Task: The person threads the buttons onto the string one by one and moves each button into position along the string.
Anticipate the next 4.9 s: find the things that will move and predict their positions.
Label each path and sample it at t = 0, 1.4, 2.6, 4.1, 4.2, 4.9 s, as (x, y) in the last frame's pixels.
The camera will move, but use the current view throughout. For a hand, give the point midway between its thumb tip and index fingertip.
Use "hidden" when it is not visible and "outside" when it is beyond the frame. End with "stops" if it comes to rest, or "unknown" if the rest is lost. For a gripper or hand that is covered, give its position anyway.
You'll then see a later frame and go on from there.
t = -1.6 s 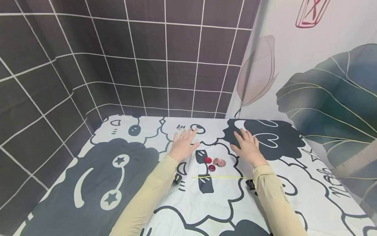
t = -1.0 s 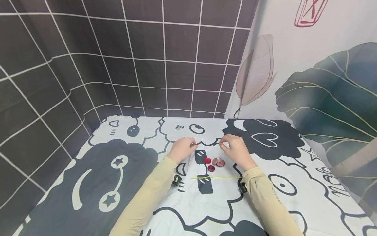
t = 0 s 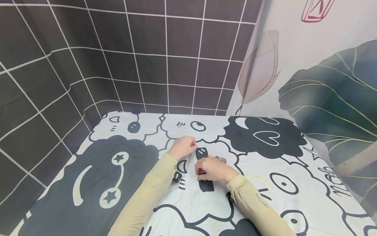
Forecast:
yellow string: (247, 176) (228, 174) (232, 174) stops
dark red button: (212, 166) (212, 166) (213, 169) (214, 152) stops
left hand: (197, 148) (203, 155) (218, 172) (217, 154) stops
right hand: (200, 179) (213, 161) (227, 157) (226, 155) (226, 155) (223, 154)

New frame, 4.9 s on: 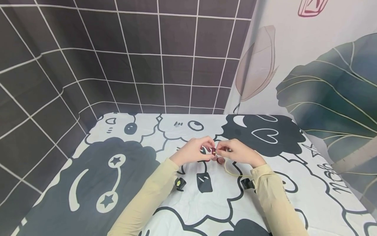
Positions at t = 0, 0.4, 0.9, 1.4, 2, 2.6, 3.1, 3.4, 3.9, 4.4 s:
yellow string: (230, 173) (229, 173) (228, 173) (234, 165) (227, 158) (224, 159) (224, 161) (222, 163) (220, 164) (225, 164)
dark red button: (213, 151) (214, 150) (217, 150) (220, 151) (234, 161) (241, 167) (242, 169) stops
left hand: (216, 153) (216, 154) (216, 152) (208, 147) (198, 143) (192, 144) (196, 143) (201, 143) (208, 144) (210, 155)
right hand: (220, 154) (219, 151) (219, 152) (227, 154) (240, 163) (249, 170) (253, 167) (237, 151) (210, 148) (217, 148)

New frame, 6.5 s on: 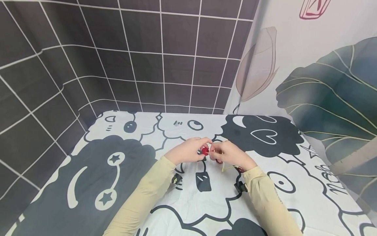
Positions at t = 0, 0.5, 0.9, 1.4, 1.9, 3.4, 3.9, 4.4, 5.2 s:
yellow string: (223, 167) (222, 167) (220, 164) (222, 164) (223, 164) (218, 152) (218, 156) (212, 157) (232, 161)
bright red button: (205, 151) (209, 150) (209, 145) (209, 147) (211, 145) (236, 166) stops
left hand: (210, 150) (214, 148) (213, 148) (213, 150) (212, 148) (198, 139) (201, 142) (207, 145) (216, 163)
right hand: (215, 156) (213, 156) (212, 151) (215, 149) (216, 150) (243, 167) (241, 156) (212, 149) (224, 153)

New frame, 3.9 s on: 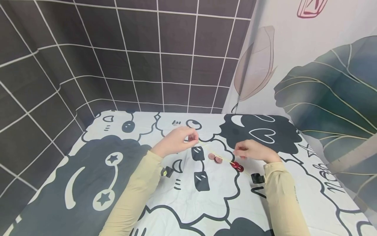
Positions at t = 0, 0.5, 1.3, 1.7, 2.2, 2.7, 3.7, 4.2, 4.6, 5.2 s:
yellow string: (216, 155) (210, 157) (230, 161) (232, 161) (232, 162) (232, 162) (232, 160) (232, 160) (229, 162) (226, 163)
pale pink button: (211, 156) (211, 156) (211, 156) (210, 157) (202, 161) (202, 157) (205, 150) (207, 151) (207, 151) (211, 150)
left hand: (199, 142) (205, 145) (215, 162) (214, 165) (206, 166) (209, 160) (209, 151) (210, 152) (211, 153) (213, 155)
right hand: (239, 155) (210, 148) (222, 152) (223, 154) (223, 157) (223, 157) (221, 156) (220, 157) (218, 158) (215, 155)

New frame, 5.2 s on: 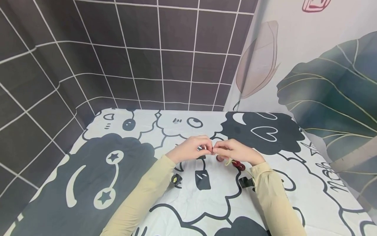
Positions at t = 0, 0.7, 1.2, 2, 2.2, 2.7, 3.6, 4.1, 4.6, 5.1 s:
yellow string: (227, 163) (223, 159) (220, 153) (216, 159) (218, 160) (229, 150) (235, 154) (235, 154) (236, 155) (235, 158)
pale pink button: (212, 149) (218, 149) (228, 158) (231, 163) stops
brownish pink button: (220, 158) (220, 158) (220, 158) (220, 158) (220, 158) (220, 158) (220, 158) (217, 159) (211, 152) (212, 146)
left hand: (214, 154) (211, 149) (209, 145) (213, 147) (214, 147) (213, 141) (223, 170) (223, 166) (217, 156) (216, 149)
right hand: (217, 154) (224, 152) (237, 161) (232, 154) (222, 148) (220, 145) (229, 148) (230, 148) (231, 149) (224, 151)

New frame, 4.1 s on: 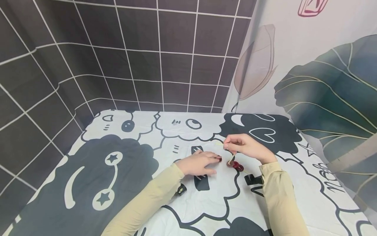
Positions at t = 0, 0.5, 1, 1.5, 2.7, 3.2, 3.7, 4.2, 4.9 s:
yellow string: (234, 155) (234, 155) (233, 158) (233, 158) (230, 161) (230, 161) (231, 161) (220, 148) (219, 149)
brownish pink button: (216, 159) (210, 153) (211, 147) (211, 147) (210, 146) (212, 146) (214, 146) (221, 155) (226, 165)
left hand: (222, 167) (215, 156) (215, 149) (215, 149) (216, 147) (214, 145) (216, 144) (215, 138) (213, 137)
right hand: (229, 149) (229, 149) (222, 152) (223, 151) (214, 150) (215, 150) (216, 149) (227, 157) (233, 166)

